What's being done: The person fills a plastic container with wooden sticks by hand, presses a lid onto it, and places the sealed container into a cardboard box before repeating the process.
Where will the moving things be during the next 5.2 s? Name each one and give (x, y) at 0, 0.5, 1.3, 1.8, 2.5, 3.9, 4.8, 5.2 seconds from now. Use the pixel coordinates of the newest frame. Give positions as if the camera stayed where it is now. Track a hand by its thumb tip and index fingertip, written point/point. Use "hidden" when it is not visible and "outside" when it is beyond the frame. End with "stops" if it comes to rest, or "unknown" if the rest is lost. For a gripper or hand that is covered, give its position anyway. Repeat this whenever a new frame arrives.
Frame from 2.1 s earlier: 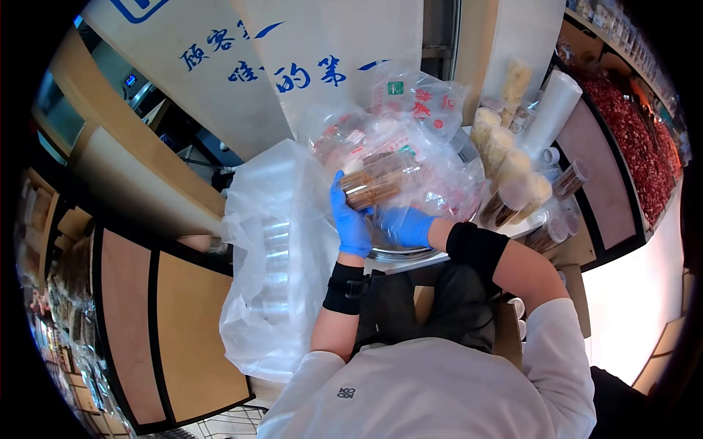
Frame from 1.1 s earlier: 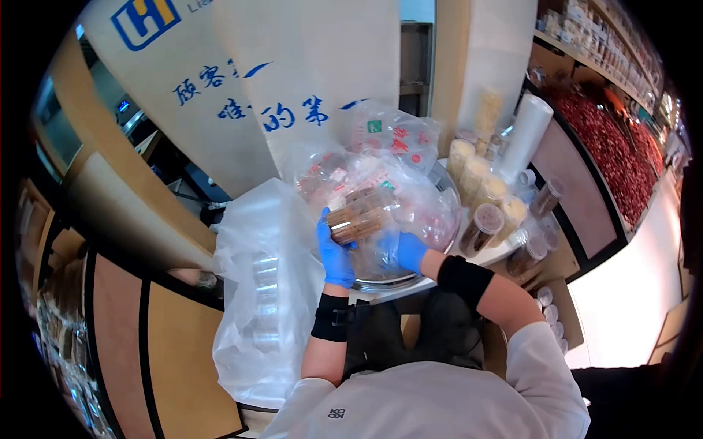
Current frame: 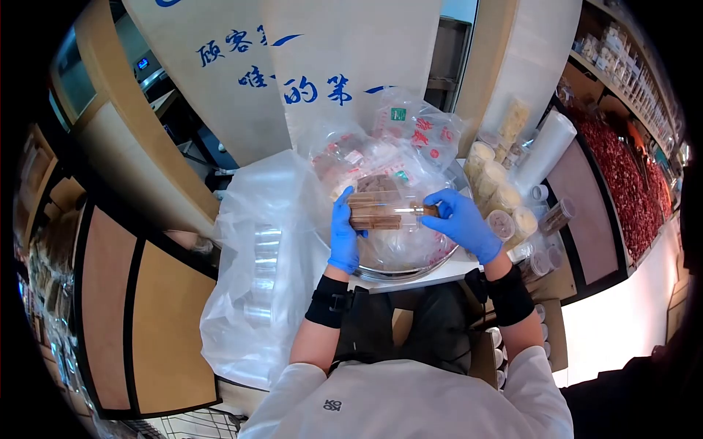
clear plastic jar of brown sticks: (384, 211) (387, 214) (386, 212) (390, 213) (385, 213) (351, 201) stops
left hand: (344, 200)/(352, 186) (350, 202)/(356, 188) (346, 198)/(355, 188) (348, 200)/(357, 188) (345, 203)/(351, 187) (316, 207)/(322, 194) (319, 204)/(329, 193) (319, 203)/(333, 195)
right hand: (426, 218)/(429, 203) (419, 224)/(414, 210) (429, 210)/(431, 207) (424, 211)/(424, 203) (433, 209)/(418, 211) (373, 210)/(373, 203) (395, 232)/(391, 229) (392, 218)/(395, 209)

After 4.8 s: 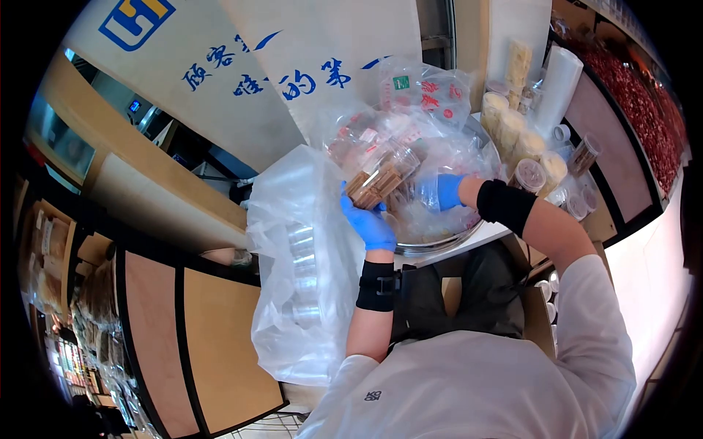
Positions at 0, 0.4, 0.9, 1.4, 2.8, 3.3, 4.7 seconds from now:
clear plastic jar of brown sticks: (382, 178) (380, 179) (384, 176) (384, 176) (386, 176) (401, 177) (403, 184)
small bunch of brown wooden sticks: hidden hidden hidden hidden (449, 184) (440, 150) (451, 167)
left hand: (343, 192)/(351, 178) (343, 190)/(356, 179) (346, 190)/(351, 176) (346, 191)/(349, 177) (348, 188)/(350, 174) (359, 182)/(367, 169) (358, 185)/(367, 167)
right hand: (427, 202)/(422, 200) (421, 188)/(421, 178) (439, 208)/(436, 201) (438, 210)/(432, 209) (448, 198)/(441, 187) (431, 159)/(430, 147) (446, 176)/(436, 157)

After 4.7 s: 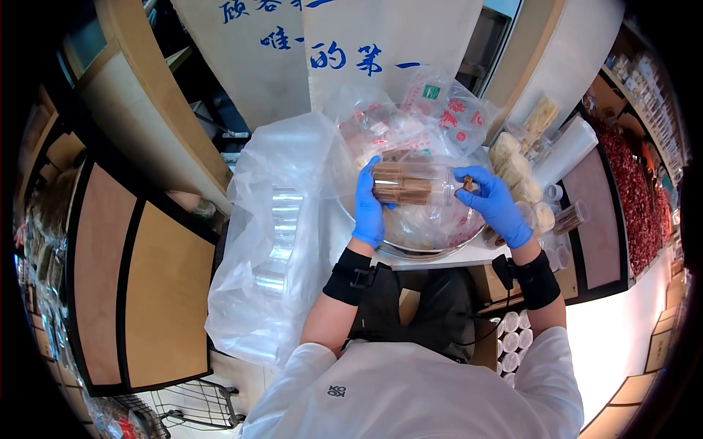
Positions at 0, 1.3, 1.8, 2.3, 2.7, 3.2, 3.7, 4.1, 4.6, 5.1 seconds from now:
clear plastic jar of brown sticks: (412, 184) (418, 191) (419, 192) (411, 190) (402, 185) (394, 177) stops
left hand: (369, 170)/(381, 156) (378, 174)/(387, 160) (377, 170)/(387, 159) (373, 170)/(384, 158) (361, 170)/(376, 158) (351, 172)/(372, 163) stops
right hand: (459, 190)/(454, 170) (441, 205)/(439, 201) (436, 206)/(437, 205) (452, 209)/(437, 197) (455, 188)/(450, 185) (441, 202)/(441, 202) (407, 205)/(410, 204) (430, 212)/(428, 205) (437, 214)/(435, 210) (423, 213)/(418, 211)

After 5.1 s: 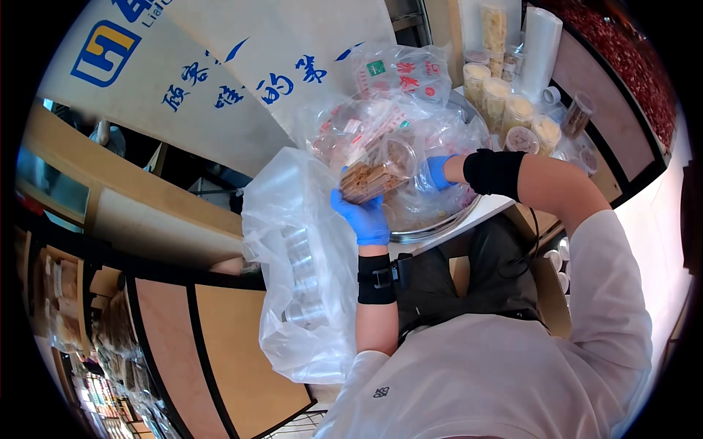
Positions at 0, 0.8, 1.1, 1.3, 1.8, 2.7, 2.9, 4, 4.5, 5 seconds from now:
thick bundle of brown wooden sticks: hidden (434, 115) (407, 133) (403, 140) (396, 161) (418, 178) (421, 177) (446, 175) (437, 184) (437, 184)
left hand: (332, 188)/(349, 168) (336, 184)/(354, 169) (335, 184)/(351, 169) (339, 182)/(349, 166) (339, 180)/(349, 165) (344, 181)/(350, 163) (344, 181)/(349, 163) (335, 183)/(340, 168) (337, 181)/(344, 164) (341, 180)/(347, 163)
right hand: (423, 187)/(419, 186) (437, 126)/(426, 108) (405, 145)/(407, 121) (403, 142)/(404, 125) (412, 156)/(404, 146) (417, 170)/(406, 159) (418, 170)/(408, 155) (449, 180)/(444, 171) (443, 149)/(438, 141) (428, 150)/(419, 143)

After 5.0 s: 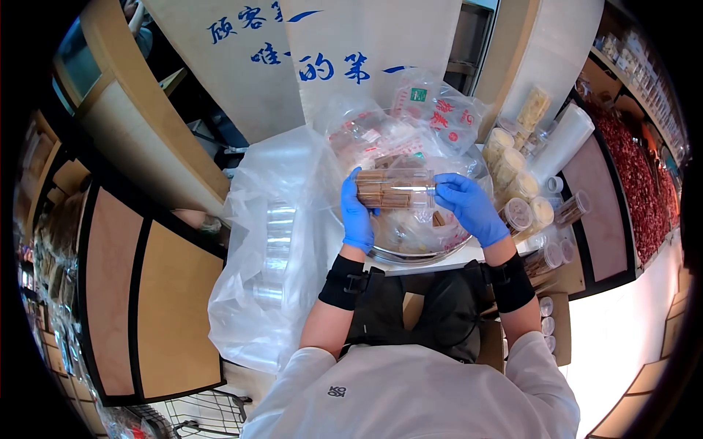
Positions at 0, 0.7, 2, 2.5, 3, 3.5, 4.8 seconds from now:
right hand: (443, 186)/(437, 177) (425, 193)/(421, 180) (421, 196)/(416, 186) (422, 187)/(420, 181) (419, 199)/(415, 192) (421, 190)/(419, 184) (439, 193)/(437, 187)

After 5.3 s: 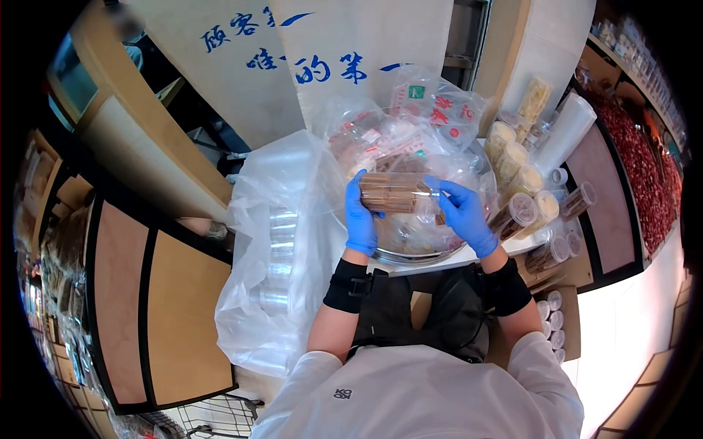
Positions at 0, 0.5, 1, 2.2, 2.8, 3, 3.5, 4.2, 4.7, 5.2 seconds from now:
single brown wooden stick: hidden hidden hidden hidden hidden hidden (462, 187) (415, 190) hidden hidden
left hand: (355, 181)/(367, 170) (363, 182)/(376, 171) (365, 183)/(376, 171) (370, 182)/(381, 172) (348, 183)/(362, 171) (349, 184)/(363, 171) (349, 183)/(364, 170) (358, 183)/(371, 170) (356, 183)/(369, 170) (350, 184)/(362, 170)
right hand: (436, 193)/(429, 177) (436, 205)/(427, 192) (435, 214)/(442, 207) (427, 215)/(423, 214) (440, 202)/(441, 199) (434, 214)/(437, 210) (461, 187)/(464, 181) (426, 201)/(420, 186) (434, 197)/(429, 188) (420, 217)/(421, 210)

